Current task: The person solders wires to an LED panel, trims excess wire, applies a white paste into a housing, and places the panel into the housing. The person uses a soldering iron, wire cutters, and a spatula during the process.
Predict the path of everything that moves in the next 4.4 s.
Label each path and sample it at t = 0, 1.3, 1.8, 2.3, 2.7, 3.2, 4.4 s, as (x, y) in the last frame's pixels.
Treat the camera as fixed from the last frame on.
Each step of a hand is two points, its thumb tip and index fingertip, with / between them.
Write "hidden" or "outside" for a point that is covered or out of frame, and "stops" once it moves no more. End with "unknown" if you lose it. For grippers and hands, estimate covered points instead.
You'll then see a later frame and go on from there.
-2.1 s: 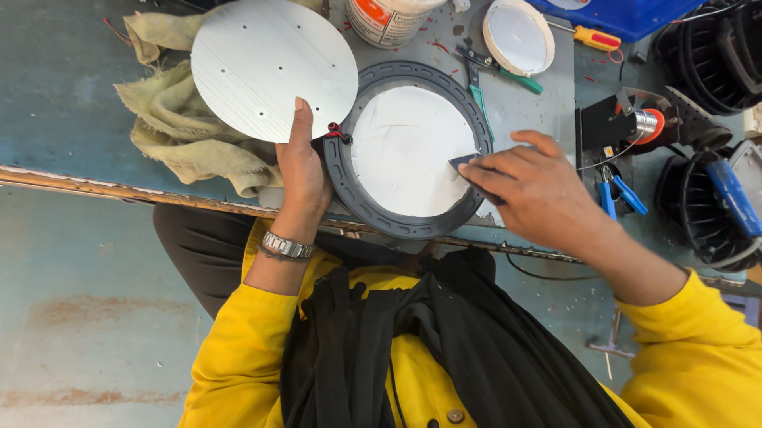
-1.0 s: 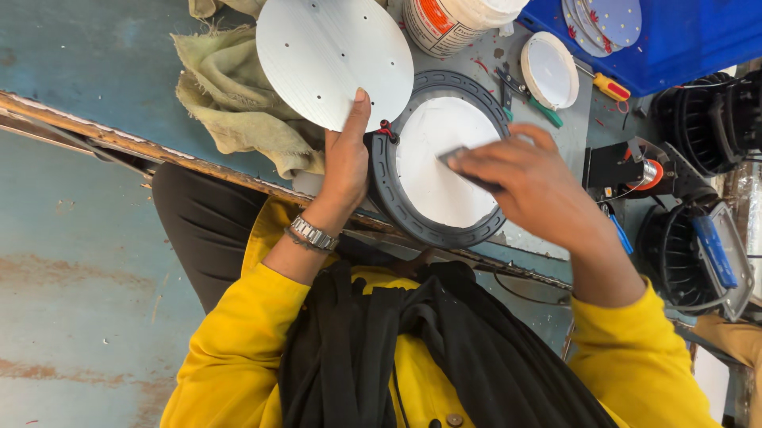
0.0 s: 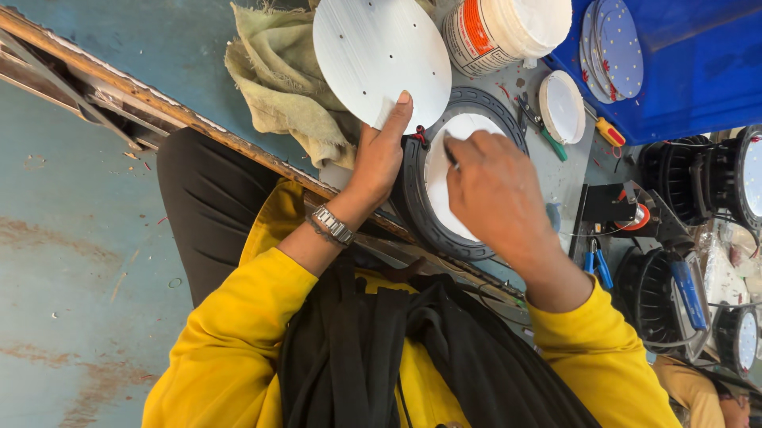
round LED panel: (382, 59) (348, 59) (343, 55) (343, 56) (342, 59) (340, 56) (354, 98)
flat metal spatula: (452, 151) (507, 176) (454, 158) (459, 166) (460, 221) (486, 187) (451, 118)
left hand: (403, 99)/(410, 86) (363, 98)/(365, 88) (355, 93)/(358, 79) (351, 94)/(357, 83) (352, 94)/(361, 88) (340, 88)/(351, 75) (311, 112)/(333, 79)
right hand: (455, 169)/(450, 145) (534, 192)/(507, 180) (486, 180)/(456, 166) (488, 193)/(462, 166) (495, 257)/(460, 225) (509, 203)/(487, 177) (469, 138)/(467, 109)

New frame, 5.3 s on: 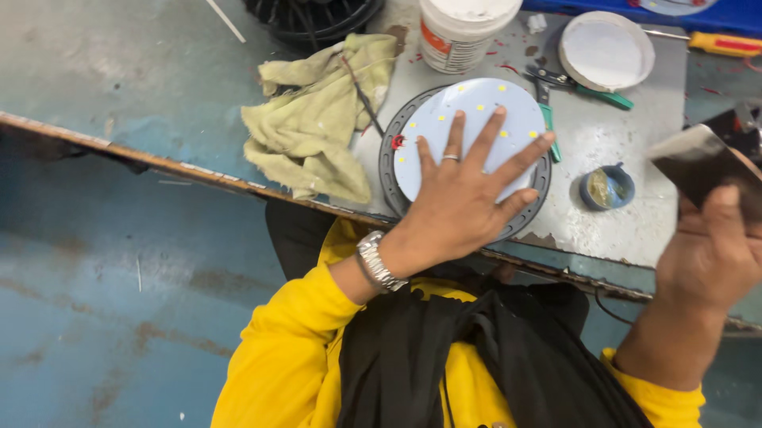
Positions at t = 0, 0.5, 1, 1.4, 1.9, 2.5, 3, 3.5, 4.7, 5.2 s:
round LED panel: (469, 145) (465, 155) (464, 159) stops
flat metal spatula: (707, 166) (707, 179) (728, 191) (650, 162) (585, 137) (572, 144) (536, 142) (531, 140) (530, 146) (528, 148)
left hand: (535, 196)/(550, 136) (527, 203)/(540, 156) (534, 230)/(525, 151) (471, 222)/(455, 150) (472, 225)/(445, 159) (473, 224)/(444, 156) (473, 225)/(444, 158) (471, 224)/(445, 159) (439, 218)/(423, 178) (435, 203)/(432, 161)
right hand: (723, 188)/(726, 161) (726, 199)/(725, 173) (737, 205)/(728, 188) (691, 190)/(678, 148) (619, 154)/(603, 116) (593, 162)/(570, 134) (546, 165)/(549, 116) (539, 166)/(542, 114) (537, 164)/(537, 120) (533, 164)/(534, 118)

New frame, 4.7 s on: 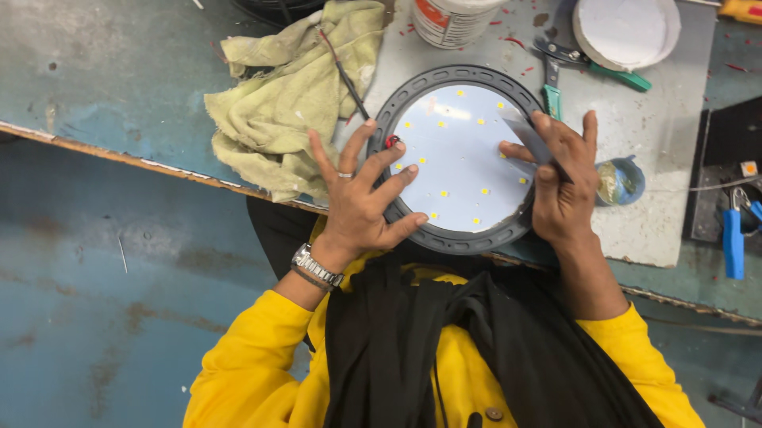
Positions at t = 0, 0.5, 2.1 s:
round LED panel: (461, 158) (458, 159) (685, 120)
round black lamp housing: (458, 159) (458, 159) (673, 119)
flat metal spatula: (532, 143) (530, 144) outside
left hand: (432, 219)/(414, 174) (428, 204)/(424, 155) (562, 90)/(575, 35)
right hand: (540, 165)/(541, 111) (535, 164)/(538, 110) outside

